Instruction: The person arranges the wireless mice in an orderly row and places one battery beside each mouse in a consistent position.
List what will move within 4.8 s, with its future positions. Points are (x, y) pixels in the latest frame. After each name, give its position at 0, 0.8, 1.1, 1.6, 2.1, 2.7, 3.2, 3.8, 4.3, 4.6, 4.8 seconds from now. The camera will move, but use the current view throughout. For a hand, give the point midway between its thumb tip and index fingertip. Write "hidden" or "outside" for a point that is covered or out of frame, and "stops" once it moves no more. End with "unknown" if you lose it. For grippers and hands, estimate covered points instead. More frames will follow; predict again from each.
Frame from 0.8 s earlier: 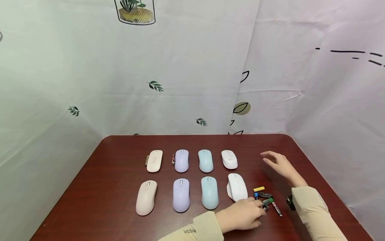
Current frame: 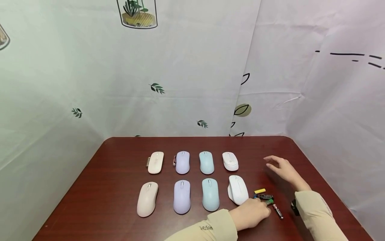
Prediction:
black battery: hidden hidden hidden hidden (253, 219) (243, 199) (227, 184) (208, 169) (199, 163) (198, 161) (198, 160)
right hand: (266, 164) (263, 163) (261, 164) (258, 164) (254, 165) (247, 165) (238, 165) (222, 164) (205, 161) (201, 161) (200, 160)

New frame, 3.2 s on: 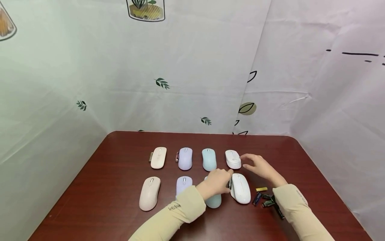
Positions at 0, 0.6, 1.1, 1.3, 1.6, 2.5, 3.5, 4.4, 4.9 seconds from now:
black battery: (230, 183) (211, 166) (202, 160) (201, 158) (201, 157) (201, 158) hidden (201, 157) (200, 159)
left hand: (227, 186) (207, 173) (198, 165) (197, 161) (199, 159) (198, 160) (199, 162) (200, 158) (202, 160)
right hand: (241, 163) (225, 162) (208, 159) (204, 159) (203, 158) (203, 158) (203, 159) (203, 160) (213, 158)

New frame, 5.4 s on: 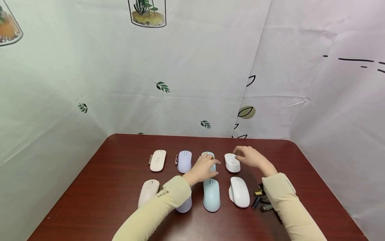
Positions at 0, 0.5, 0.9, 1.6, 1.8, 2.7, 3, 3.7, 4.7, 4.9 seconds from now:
left hand: (217, 170) (226, 179) (241, 199) (262, 211) (262, 216) (260, 212) (260, 212) (258, 212) (251, 203) (244, 199)
right hand: (233, 157) (254, 156) (265, 162) (269, 166) (269, 167) (267, 169) (267, 170) (258, 169) (246, 168) (243, 166)

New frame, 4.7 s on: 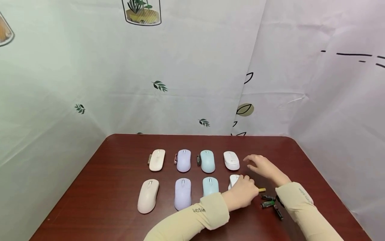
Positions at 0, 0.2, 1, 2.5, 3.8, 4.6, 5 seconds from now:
left hand: (250, 201) (244, 197) (224, 189) (219, 163) (223, 164) stops
right hand: (245, 166) (243, 164) (227, 160) (226, 160) (227, 158) stops

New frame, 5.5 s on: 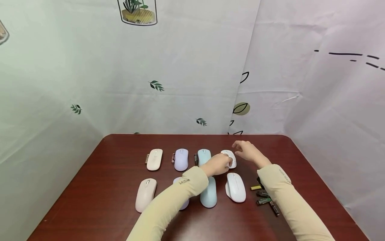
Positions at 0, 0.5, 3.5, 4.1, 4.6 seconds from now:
yellow battery: (256, 187) (256, 187) hidden hidden (208, 169)
left hand: (227, 169) (243, 178) (250, 179) (229, 175) (208, 173)
right hand: (233, 151) (243, 154) (262, 166) (254, 166) (242, 165)

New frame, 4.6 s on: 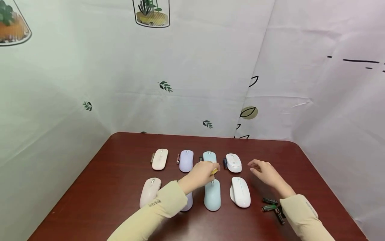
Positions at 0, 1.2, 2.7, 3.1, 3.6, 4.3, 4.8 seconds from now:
yellow battery: (214, 171) (148, 182) (139, 186) (141, 188) stops
left hand: (214, 175) (148, 184) (136, 191) (137, 192) (139, 190) (140, 191) (137, 189)
right hand: (249, 169) (198, 188) (142, 196) (143, 196) (143, 196) (142, 197) (140, 199)

